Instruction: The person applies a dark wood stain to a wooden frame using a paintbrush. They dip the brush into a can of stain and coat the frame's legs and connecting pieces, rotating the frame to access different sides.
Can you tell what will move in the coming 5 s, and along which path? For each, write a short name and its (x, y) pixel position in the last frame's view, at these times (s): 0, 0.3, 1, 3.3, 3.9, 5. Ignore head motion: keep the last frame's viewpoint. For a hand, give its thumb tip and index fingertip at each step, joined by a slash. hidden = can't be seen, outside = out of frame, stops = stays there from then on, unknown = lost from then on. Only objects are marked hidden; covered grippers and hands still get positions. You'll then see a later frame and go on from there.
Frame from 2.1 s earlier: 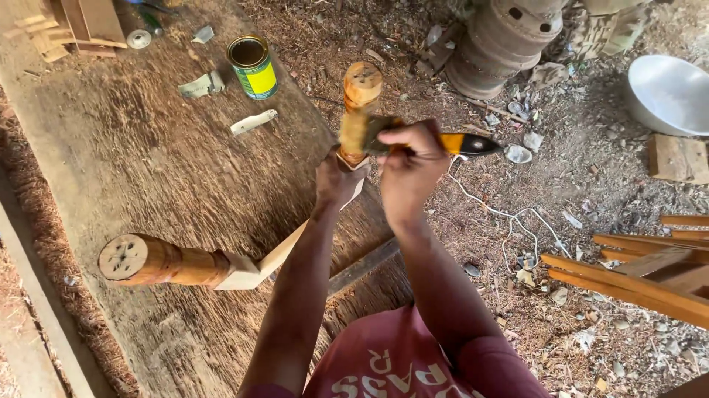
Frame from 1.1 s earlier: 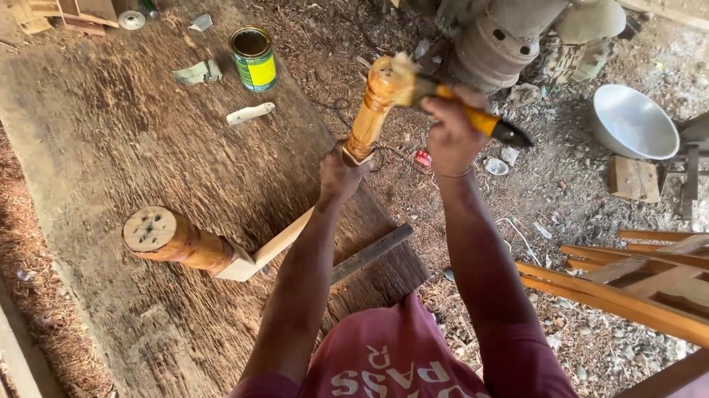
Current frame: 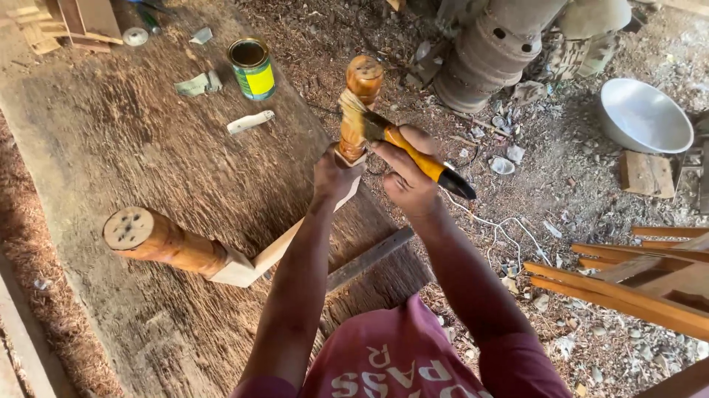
paintbrush with yellow and black handle: (404, 147) (436, 154) (468, 192) hidden (407, 208) (216, 329)
wooden frame with two turned legs: (282, 243) (292, 235) (297, 226) (302, 231) stops
green and yellow can of stain: (251, 69) (251, 69) (251, 69) (263, 120) (297, 320) (230, 346)
left hand: (367, 165)/(351, 150) (369, 161)/(350, 146) (353, 184)/(324, 149) (295, 115)/(228, 107) (335, 321)/(260, 330) (257, 350)/(189, 383)
right hand: (393, 161)/(381, 142) (423, 169)/(399, 143) (448, 197)/(447, 188) unknown

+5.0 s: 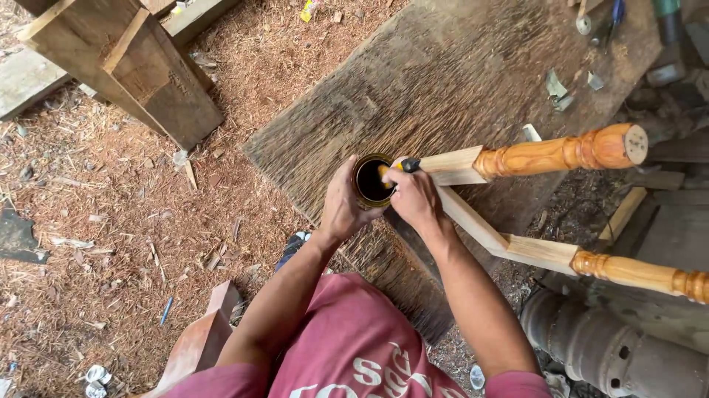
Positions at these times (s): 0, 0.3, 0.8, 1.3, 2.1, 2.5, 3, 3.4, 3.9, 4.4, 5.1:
paintbrush with yellow and black handle: (397, 169) (415, 174) (384, 187) (398, 210) (451, 215) (500, 325) (659, 351) (708, 297) (682, 295) (695, 301) outside
green and yellow can of stain: (374, 181) (375, 181) (372, 179) (372, 180) (352, 177) (374, 185) (369, 183) stops
left hand: (384, 210)/(355, 158) (385, 210)/(354, 158) (385, 211)/(352, 156) (386, 214)/(349, 155) (389, 215)/(355, 156) (442, 229)/(450, 200) (484, 167)/(484, 141) (483, 159)/(486, 131) (499, 164)/(499, 145) (490, 160)/(489, 133) (492, 167)/(497, 136)
right hand: (401, 190)/(384, 183) (420, 180)/(414, 190) (386, 197)/(371, 199) (413, 223)/(398, 233) (447, 232)/(453, 214) (504, 342)/(509, 335) (645, 364)/(642, 345) (690, 296)/(700, 287) (671, 287)/(675, 283) (700, 318)/(688, 288) (701, 303)/(698, 297)

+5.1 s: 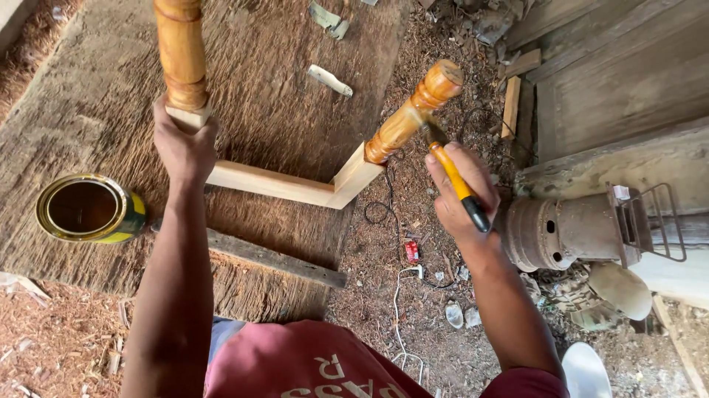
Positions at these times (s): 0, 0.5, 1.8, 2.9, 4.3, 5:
paintbrush with yellow and black handle: (445, 166) (454, 160) (482, 162) (384, 177) (404, 170) (383, 168)
right hand: (437, 163)/(429, 159) (446, 153)/(445, 151) (460, 157)/(464, 153) (376, 179)/(371, 164) (405, 191)/(395, 163) (383, 180)/(375, 157)

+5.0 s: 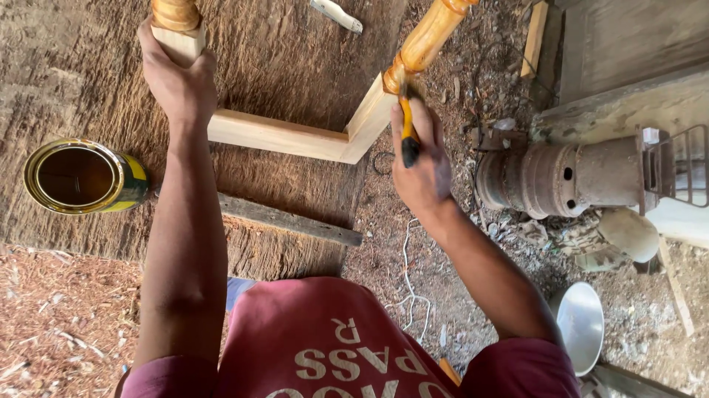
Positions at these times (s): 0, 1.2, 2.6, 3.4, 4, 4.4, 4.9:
paintbrush with yellow and black handle: (407, 117) (386, 123) (356, 95) (370, 111) (402, 146) (411, 176) (369, 171)
wooden frame with two turned legs: (277, 136) (279, 134) (265, 131) (259, 129) (274, 136) (277, 143) (280, 144)
left hand: (201, 57)/(166, 19) (205, 56)/(178, 25) (205, 55)/(180, 20) (208, 53)/(183, 23) (205, 62)/(177, 35) (217, 91)/(172, 68) (217, 96)/(174, 75)
right hand: (405, 132)/(398, 105) (377, 141)/(378, 108) (375, 125)/(364, 109) (381, 146)/(374, 128) (404, 153)/(389, 135) (405, 168)/(406, 175) (374, 162)/(377, 171)

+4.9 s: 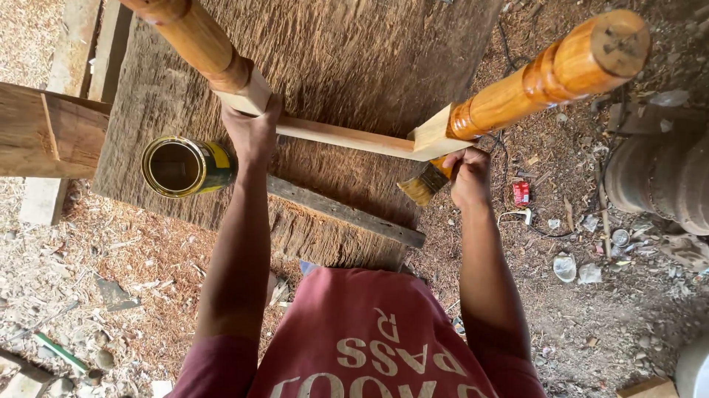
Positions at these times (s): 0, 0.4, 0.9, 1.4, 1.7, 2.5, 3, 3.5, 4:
paintbrush with yellow and black handle: (440, 171) (489, 172) (537, 156) (501, 126) (493, 44) outside (441, 83) (535, 127) (436, 206)
wooden frame with two turned legs: (346, 138) (362, 178) (414, 276) (406, 267) (411, 197) (380, 145) (362, 154) (373, 199) (373, 199)
left hand: (282, 96)/(246, 77) (286, 151)/(251, 123) (337, 311)/(320, 302) (383, 314)/(374, 323) (412, 253)/(417, 254) (407, 197)/(419, 189) (428, 196)/(436, 209) (498, 168)/(475, 142) (436, 314)/(420, 304)
right hand: (447, 162)/(448, 172) (499, 159)/(506, 161) (535, 146)/(543, 137) (499, 112)/(503, 119) (492, 26)/(496, 35) outside (475, 57)/(448, 68) (564, 126)/(551, 120) (429, 215)/(430, 224)

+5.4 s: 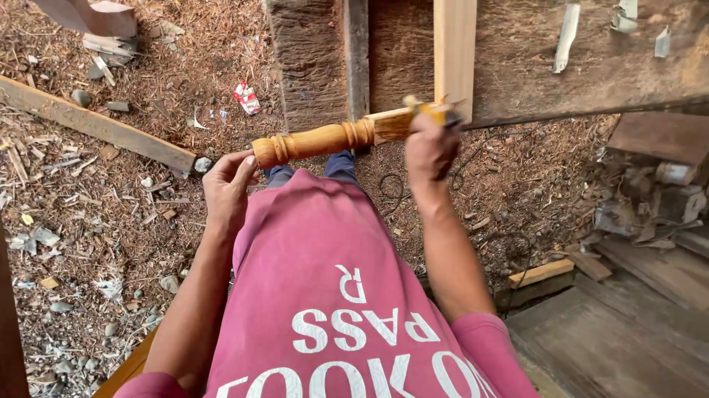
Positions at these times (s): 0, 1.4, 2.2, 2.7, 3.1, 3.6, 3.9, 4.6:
paintbrush with yellow and black handle: (435, 114) (461, 86) (449, 148) (409, 163) (454, 144) (371, 110) (377, 100) (530, 54)
wooden frame with two turned legs: (454, 50) (455, 38) (454, 54) (455, 56) (456, 52) (462, 16) stops
left hand: (253, 158)/(254, 151) (255, 158)/(254, 150) (251, 156)/(252, 150) (250, 158)/(252, 148) (251, 164)/(252, 149) (257, 170)/(254, 150) (252, 178)/(249, 158) (305, 18)/outside
right hand: (429, 124)/(414, 131) (458, 97)/(455, 113) (438, 147)/(428, 151) (395, 161)/(388, 171) (441, 151)/(430, 155) (383, 112)/(384, 136) (388, 109)/(366, 95) (526, 67)/(503, 64)

